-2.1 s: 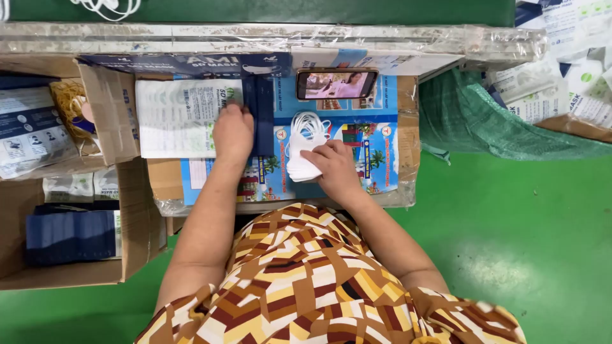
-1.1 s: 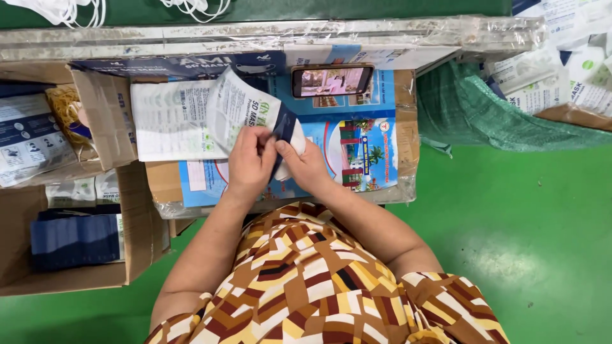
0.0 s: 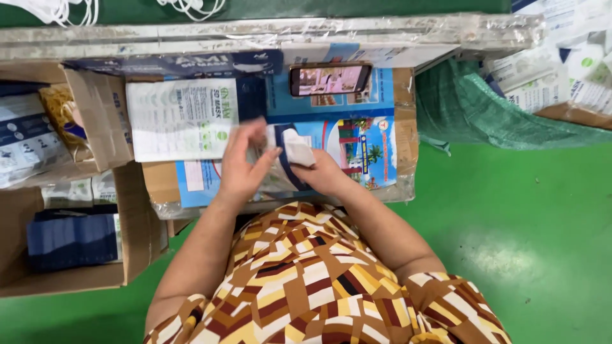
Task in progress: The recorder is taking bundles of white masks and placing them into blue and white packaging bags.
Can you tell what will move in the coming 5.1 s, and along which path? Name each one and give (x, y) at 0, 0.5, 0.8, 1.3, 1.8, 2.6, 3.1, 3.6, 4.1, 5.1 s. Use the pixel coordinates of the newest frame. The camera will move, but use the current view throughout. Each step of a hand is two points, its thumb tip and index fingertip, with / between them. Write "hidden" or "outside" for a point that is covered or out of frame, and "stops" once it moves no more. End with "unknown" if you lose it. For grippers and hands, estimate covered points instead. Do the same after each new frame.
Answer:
blue and white packaging bag: (273, 162) (265, 167) (271, 179) (351, 91) hidden hidden hidden hidden hidden hidden
bundle of white masks: (193, 7) (193, 7) (193, 7) (193, 7) (248, 77) (306, 152) (305, 153) (321, 134) (291, 165) hidden
blue and white packaging bag: (203, 118) (203, 118) (203, 118) (203, 118) (203, 118) (203, 118) (203, 118) (197, 115) (192, 120) (262, 181)
left hand: (278, 148)/(270, 137) (281, 146)/(277, 146) (281, 153)/(278, 146) (256, 106)/(241, 81) unknown
right hand: (290, 170)/(284, 161) (281, 181)/(281, 172) (291, 164)/(292, 139) (379, 119)/(376, 112) (356, 141)/(353, 128) (302, 168)/(310, 134) (310, 165)/(309, 151) (330, 145)/(329, 129) (310, 165)/(301, 149) (292, 180)/(286, 177)

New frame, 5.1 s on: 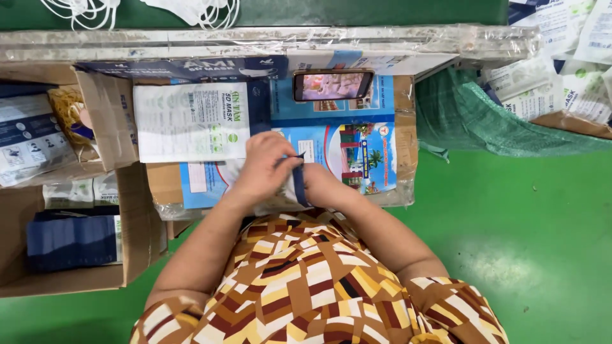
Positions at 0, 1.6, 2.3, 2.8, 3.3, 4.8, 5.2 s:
bundle of white masks: (193, 11) hidden (304, 161) (310, 162) (314, 144) hidden hidden
blue and white packaging bag: (206, 120) (206, 120) (206, 120) (206, 120) (207, 119) (267, 169) (283, 181)
right hand: (294, 184)/(288, 181) (358, 151)/(354, 140) (301, 175)/(311, 138) (328, 169)/(318, 155) (326, 160)/(323, 143) (290, 182)/(288, 175) (297, 168)/(295, 163)

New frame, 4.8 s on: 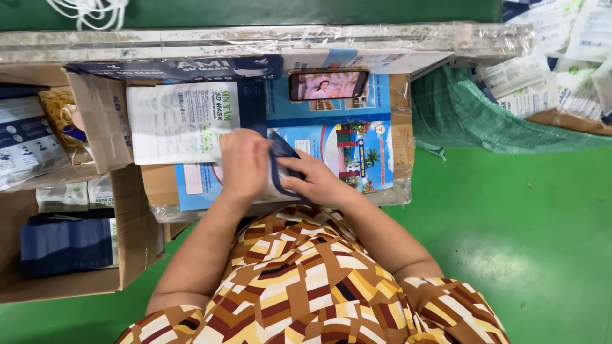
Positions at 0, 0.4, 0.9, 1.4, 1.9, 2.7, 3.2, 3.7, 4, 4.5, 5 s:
blue and white packaging bag: (265, 169) (281, 182) (516, 38) hidden hidden hidden hidden hidden hidden hidden hidden
bundle of white masks: (91, 11) (91, 11) (91, 11) (219, 98) (294, 149) (296, 145) (397, 161) (302, 154) (310, 136) (295, 149) hidden
blue and white packaging bag: (201, 120) (201, 120) (201, 120) (201, 120) (201, 120) (201, 120) (200, 123) (203, 122) (253, 112) (274, 175) (276, 160)
left hand: (269, 141)/(263, 142) (287, 168)/(283, 163) (238, 57)/(214, 18) unknown
right hand: (288, 182)/(286, 175) (295, 168)/(293, 163) (443, 112)/(434, 100) (354, 143)/(349, 134) (300, 166)/(315, 119) (294, 167)/(300, 137) (355, 148)/(349, 134) (319, 164)/(314, 148) (301, 135)/(305, 129) (292, 166)/(286, 155) (294, 168)/(293, 150)

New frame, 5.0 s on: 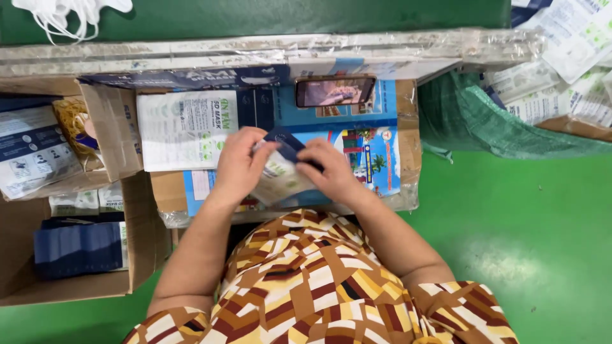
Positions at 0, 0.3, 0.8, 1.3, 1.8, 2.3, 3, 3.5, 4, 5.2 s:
blue and white packaging bag: (277, 169) (284, 183) hidden hidden hidden hidden hidden hidden hidden hidden
bundle of white masks: (70, 14) (70, 14) (69, 5) (287, 103) (293, 158) (309, 161) (298, 152) (294, 145) (291, 150) hidden
blue and white packaging bag: (206, 127) (206, 127) (206, 127) (206, 127) (206, 127) (206, 127) (200, 121) (234, 140) (264, 182) (534, 2)
bundle of white masks: hidden hidden (86, 22) (86, 22) (86, 22) (86, 22) (86, 22) (86, 22) (86, 22) (91, 2)
left hand: (266, 140)/(263, 141) (287, 164)/(284, 157) (169, 16)/outside (258, 116)/(265, 103) (281, 175)/(288, 130) (263, 143)/(265, 121) (236, 121)/(230, 123) (277, 156)/(271, 153) (268, 143)/(267, 145) (175, 9)/outside
right hand: (297, 174)/(296, 157) (298, 165)/(296, 160) (448, 119)/(443, 99) (332, 137)/(340, 99) (293, 178)/(305, 132) (319, 166)/(316, 157) (317, 171)/(305, 155) (290, 149)/(292, 139) (301, 170)/(293, 161) (448, 105)/(443, 83)

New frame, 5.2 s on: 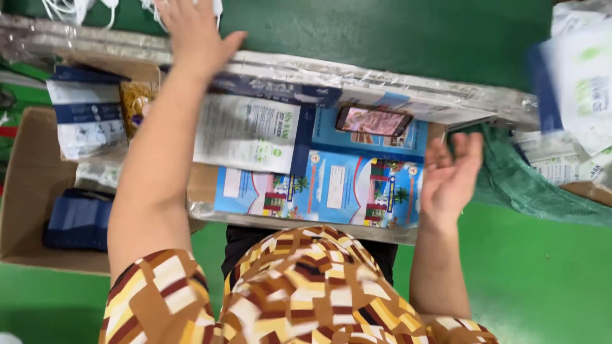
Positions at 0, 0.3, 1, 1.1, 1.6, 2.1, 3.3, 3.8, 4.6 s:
blue and white packaging bag: (577, 88) (597, 107) stops
bundle of white masks: (180, 11) (227, 67) (322, 179) (321, 183) (330, 178) (371, 167) (337, 165) (323, 180) hidden
blue and white packaging bag: (253, 134) (253, 134) (253, 134) (253, 134) (253, 134) (253, 132) (303, 142) (300, 173) (310, 181)
right hand: (468, 157)/(466, 137) (402, 168)/(395, 159) (319, 197)/(330, 164) (320, 198)/(325, 169) (322, 199)/(319, 183) (353, 188)/(357, 167) (318, 170)/(325, 161) (306, 195)/(304, 185) (311, 198)/(310, 190)

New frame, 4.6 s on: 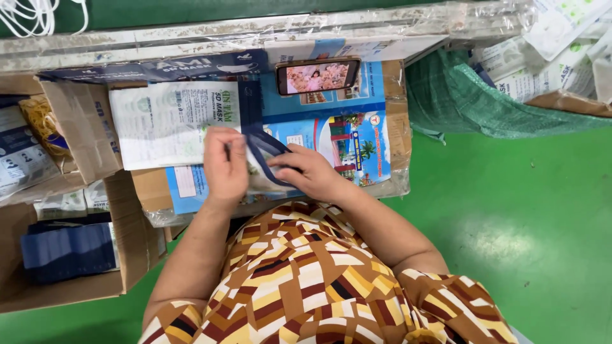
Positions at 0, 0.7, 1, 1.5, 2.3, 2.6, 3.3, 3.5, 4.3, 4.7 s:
blue and white packaging bag: (258, 167) (269, 182) (290, 139) hidden hidden hidden hidden hidden hidden hidden
bundle of white masks: (34, 15) (34, 15) (34, 15) outside (287, 151) (293, 152) (323, 178) (357, 184) (268, 161) (294, 150)
blue and white packaging bag: (199, 118) (199, 118) (199, 118) (199, 118) (199, 118) (199, 118) (199, 118) (202, 119) (217, 122) (232, 141)
left hand: (250, 141)/(245, 141) (265, 164)/(263, 159) (247, 140)/(243, 127) outside (275, 171)/(279, 123) (279, 159)/(287, 130) (254, 136)/(251, 113) (258, 129)/(246, 109) (268, 146)/(256, 142) (277, 155)/(270, 155)
right hand: (280, 178)/(277, 168) (286, 169)/(289, 165) (338, 139)/(336, 126) (343, 145)/(342, 133) (291, 163)/(297, 128) (291, 175)/(300, 133) (332, 168)/(320, 152) (332, 153)/(329, 148) (278, 163)/(279, 139) (286, 159)/(283, 153)

